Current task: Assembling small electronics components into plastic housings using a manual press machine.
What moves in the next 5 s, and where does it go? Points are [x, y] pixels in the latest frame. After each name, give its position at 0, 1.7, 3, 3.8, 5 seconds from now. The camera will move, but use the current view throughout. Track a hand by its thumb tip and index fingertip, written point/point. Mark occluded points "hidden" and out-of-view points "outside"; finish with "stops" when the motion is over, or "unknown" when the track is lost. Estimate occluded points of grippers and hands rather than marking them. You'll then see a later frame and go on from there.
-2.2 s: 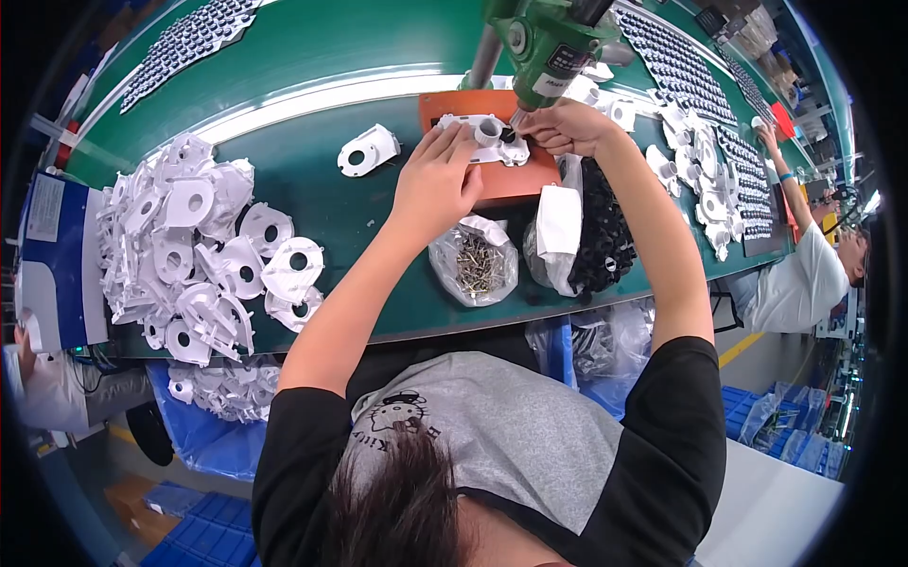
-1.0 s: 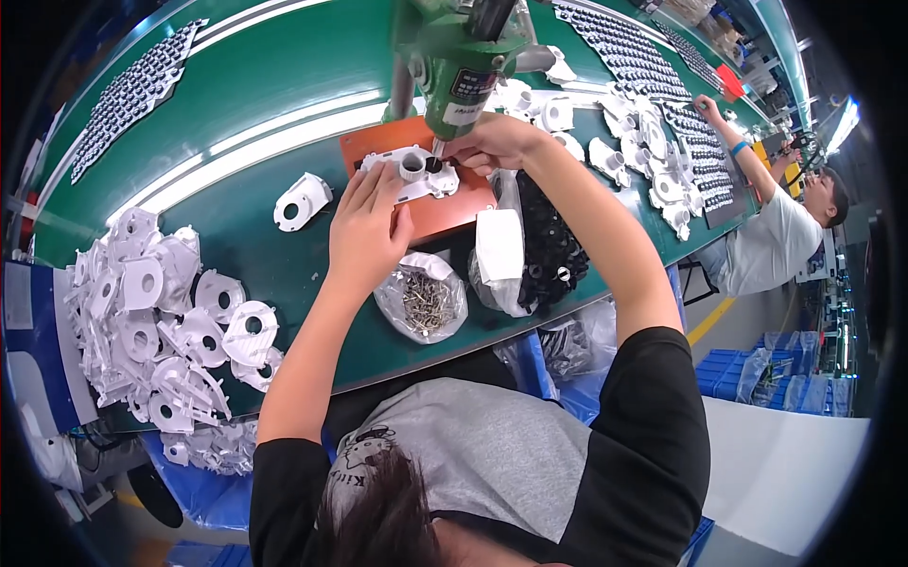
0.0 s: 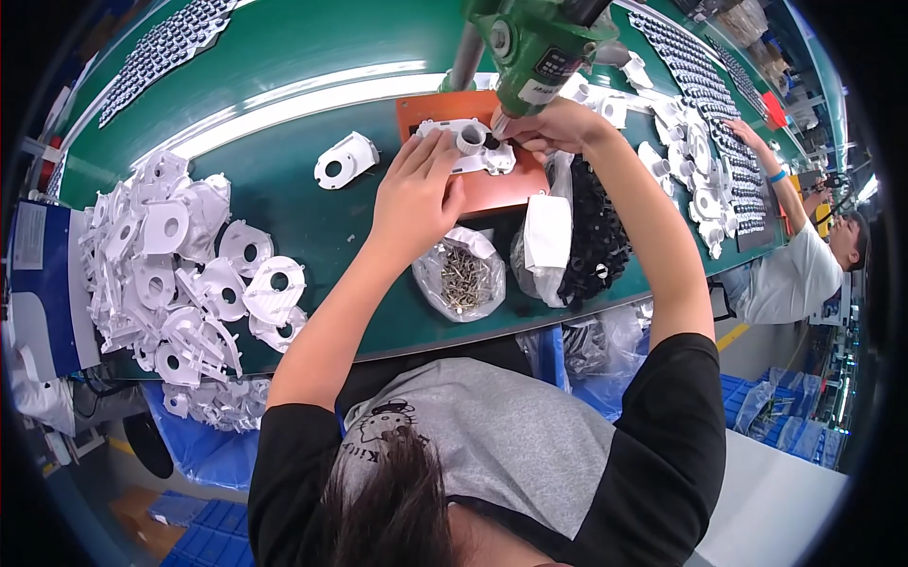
white plastic housing with tube: hidden [547, 176] [389, 1] stops
white plastic housing with tube: hidden hidden [660, 204] [480, 255] [446, 164]
flat white plastic cover: hidden hidden [197, 203] [459, 250] hidden
metal press lever with red knob: hidden outside hidden [615, 17] [615, 17]
right hand: [500, 129]/[494, 124] outside [666, 213]/[669, 197] [490, 245]/[491, 234] [629, 186]/[629, 185]

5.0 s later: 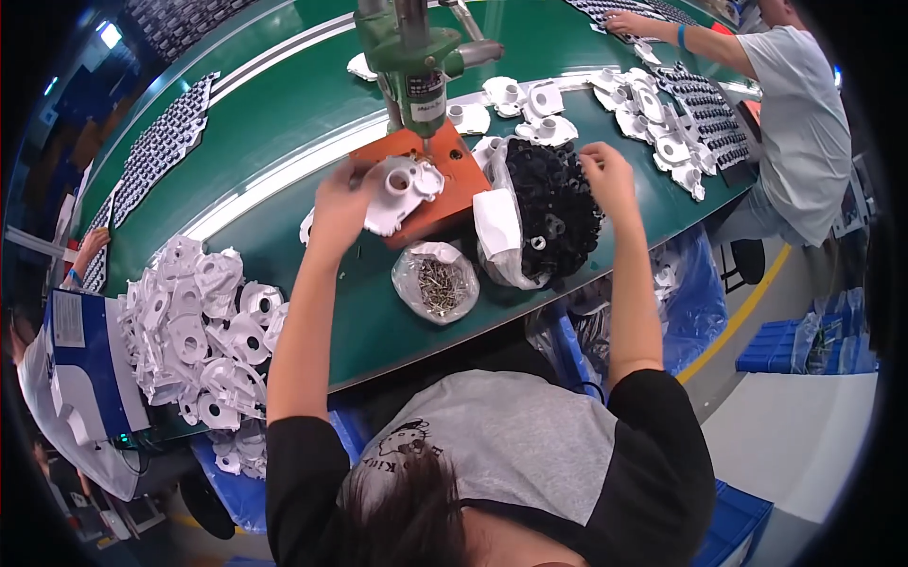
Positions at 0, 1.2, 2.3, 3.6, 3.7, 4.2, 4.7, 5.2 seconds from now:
white plastic housing with tube: [399, 191] [381, 181] [375, 182] [379, 178] [369, 180] [383, 169] [421, 158] [320, 138]
metal press lever with red knob: [465, 20] hidden hidden hidden hidden outside hidden hidden
small black plastic piece: [585, 160] [429, 161] [431, 161] [436, 161] [443, 161] [443, 161] [426, 163] hidden
left hand: [377, 169]/[371, 168] [399, 176]/[387, 152] [414, 189]/[409, 172] [411, 189]/[409, 174] [410, 192]/[407, 179] [413, 192]/[409, 186] [409, 189]/[394, 161] [333, 150]/[311, 136]
right hand: [576, 159]/[579, 159] [450, 174]/[436, 159] [439, 277]/[438, 268] [453, 189]/[444, 134] [481, 153]/[477, 117] outside outside [618, 128]/[632, 113]

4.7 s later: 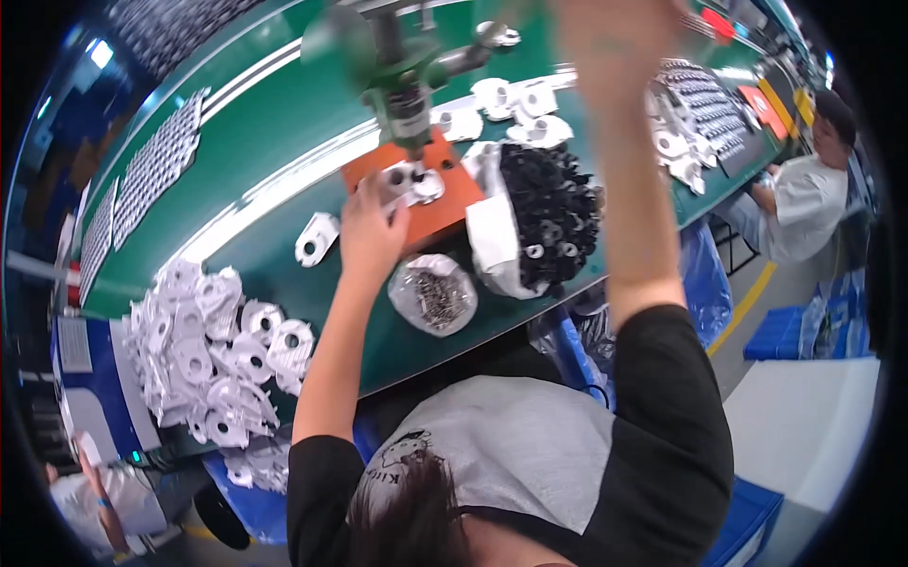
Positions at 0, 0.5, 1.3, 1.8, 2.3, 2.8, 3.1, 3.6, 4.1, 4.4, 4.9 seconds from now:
white plastic housing with tube: [403, 186] [299, 170] [317, 86] [317, 86] [317, 86] [317, 86] [317, 86] hidden hidden hidden hidden
white plastic housing with tube: hidden hidden [672, 132] [600, 159] [471, 260] [455, 262] [445, 277] [401, 201] [408, 184] stops
flat white plastic cover: hidden hidden [222, 285] [300, 233] [450, 268] [431, 270] [435, 280] hidden hidden hidden hidden
small black plastic piece: hidden hidden hidden hidden hidden hidden hidden hidden [596, 186] [552, 149] [409, 186]
left hand: [401, 204]/[384, 176] [323, 168]/[300, 155] [215, 272]/[204, 267] [255, 248]/[272, 217] [493, 312]/[447, 247] [466, 297]/[418, 260] [457, 289]/[430, 261] [380, 186]/[363, 178] [393, 189]/[380, 177] [405, 207]/[395, 198] [428, 232]/[400, 192]
right hand: outside [613, 126]/[626, 110] [667, 143]/[671, 142] [652, 127]/[630, 120] [456, 181]/[437, 179] [447, 182]/[424, 188] [446, 183]/[425, 220] [588, 188]/[590, 171] [598, 183]/[601, 177] [565, 150]/[560, 139] [431, 184]/[423, 173]

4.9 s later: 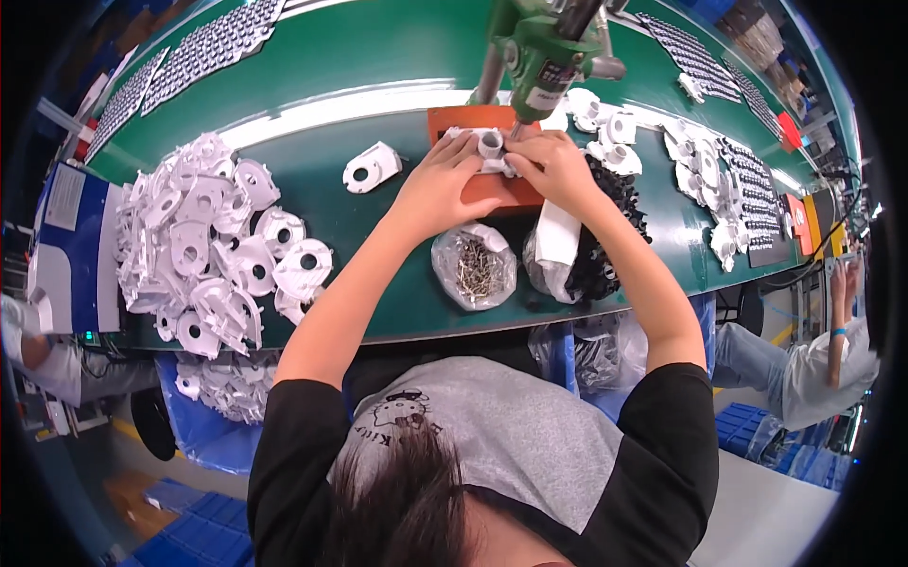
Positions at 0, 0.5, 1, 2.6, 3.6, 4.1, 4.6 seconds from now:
white plastic housing with tube: [487, 150] [482, 151] [487, 151] [474, 146] [370, 74] [458, 18] [458, 18]
white plastic housing with tube: [616, 157] [616, 157] [616, 157] [616, 157] [617, 131] [623, 132] [515, 194]
flat white plastic cover: hidden hidden hidden [243, 190] [243, 190] [254, 172] [508, 191]
metal press lever with red knob: hidden hidden hidden [661, 117] [628, 57] [607, 27] [607, 27]
left hand: [493, 202]/[480, 154] [490, 194]/[479, 155] [492, 191]/[480, 150] [477, 192]/[460, 160] [391, 84]/[370, 69] [247, 169]/[233, 156] [489, 194]/[489, 156]
right hand: [512, 158]/[508, 145] [516, 188]/[514, 177] [496, 238]/[497, 233] [686, 235]/[679, 219] [606, 148]/[610, 140] [632, 151]/[630, 134] [513, 228]/[531, 193]

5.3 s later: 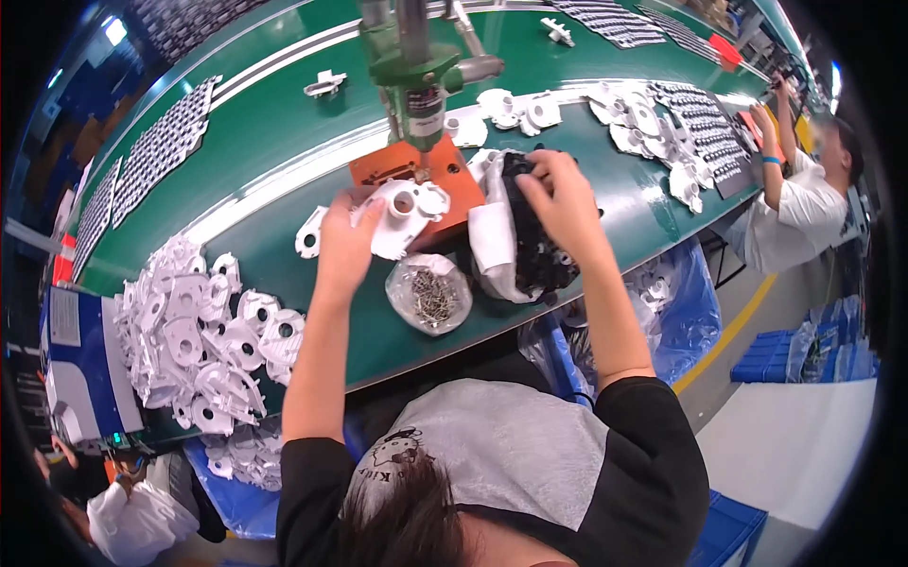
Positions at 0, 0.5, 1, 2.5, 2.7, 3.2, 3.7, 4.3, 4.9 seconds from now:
white plastic housing with tube: [403, 213] [406, 190] [415, 182] [415, 183] [413, 184] [417, 182] [409, 181] [412, 185] [406, 188]
metal press lever with red knob: [465, 28] [465, 28] [465, 28] [465, 28] [465, 28] [465, 28] [465, 28] [469, 36] [547, 127]
small black plastic piece: hidden [582, 184] [436, 173] [433, 176] [433, 176] [434, 174] [429, 176] stops
left hand: [375, 200]/[370, 192] [384, 177]/[380, 164] [433, 222]/[398, 180] [419, 217]/[401, 184] [421, 217]/[400, 185] [422, 217]/[402, 181] [411, 218]/[397, 180] stops
right hand: [525, 179]/[533, 157] [587, 186]/[585, 181] [444, 169]/[441, 165] [474, 198]/[480, 187] [458, 163]/[455, 152] [444, 175]/[441, 164] [437, 198]/[430, 177] outside [672, 245]/[647, 238]

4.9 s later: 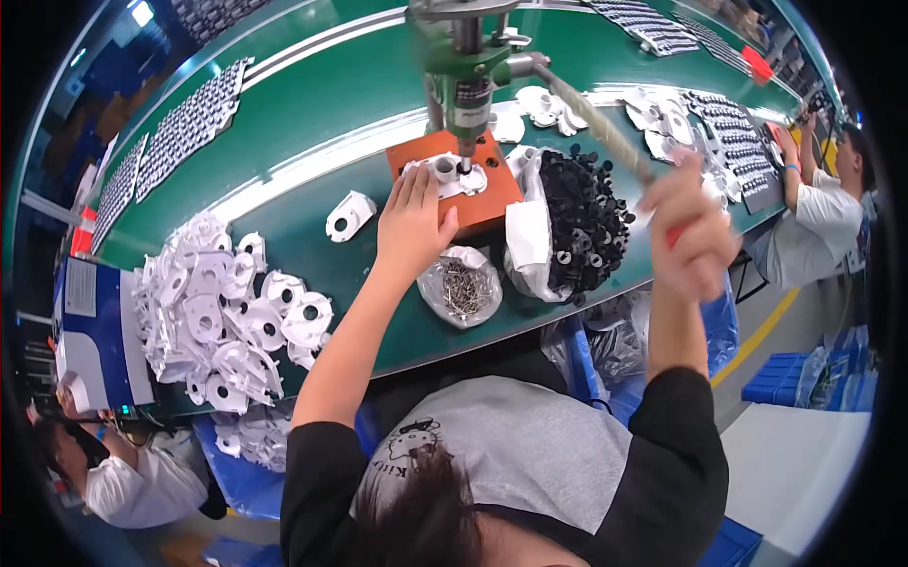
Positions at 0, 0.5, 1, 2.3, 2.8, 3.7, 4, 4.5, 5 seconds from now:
white plastic housing with tube: [447, 176] [445, 171] [447, 174] [355, 64] [355, 64] [355, 64] [355, 64] [355, 64] hidden
white plastic housing with tube: hidden hidden [620, 117] [527, 236] [446, 259] [450, 180] [450, 172] stops
flat white plastic cover: [306, 318] [306, 318] [306, 318] [297, 292] [430, 259] hidden hidden hidden hidden
metal press lever with red knob: [599, 128] [524, 31] [524, 31] [524, 31] [524, 31] [524, 31] [524, 31] [524, 31] hidden
small black plastic piece: hidden hidden hidden hidden hidden [631, 219] [637, 214] [478, 165] [472, 164]
left hand: [452, 208]/[434, 170] [438, 181]/[431, 145] [451, 174]/[437, 143] [320, 304]/[298, 275] [423, 274]/[418, 233] [416, 159]/[408, 160] [424, 164]/[410, 150] [439, 193]/[437, 174] [438, 189]/[437, 171]
right hand: [711, 254]/[686, 245] [558, 37]/[536, 11] [620, 120]/[629, 110] [557, 245]/[535, 194] [437, 286]/[444, 220] [632, 221]/[636, 212] [638, 210]/[640, 205] [474, 160]/[473, 152] [464, 243]/[472, 237]

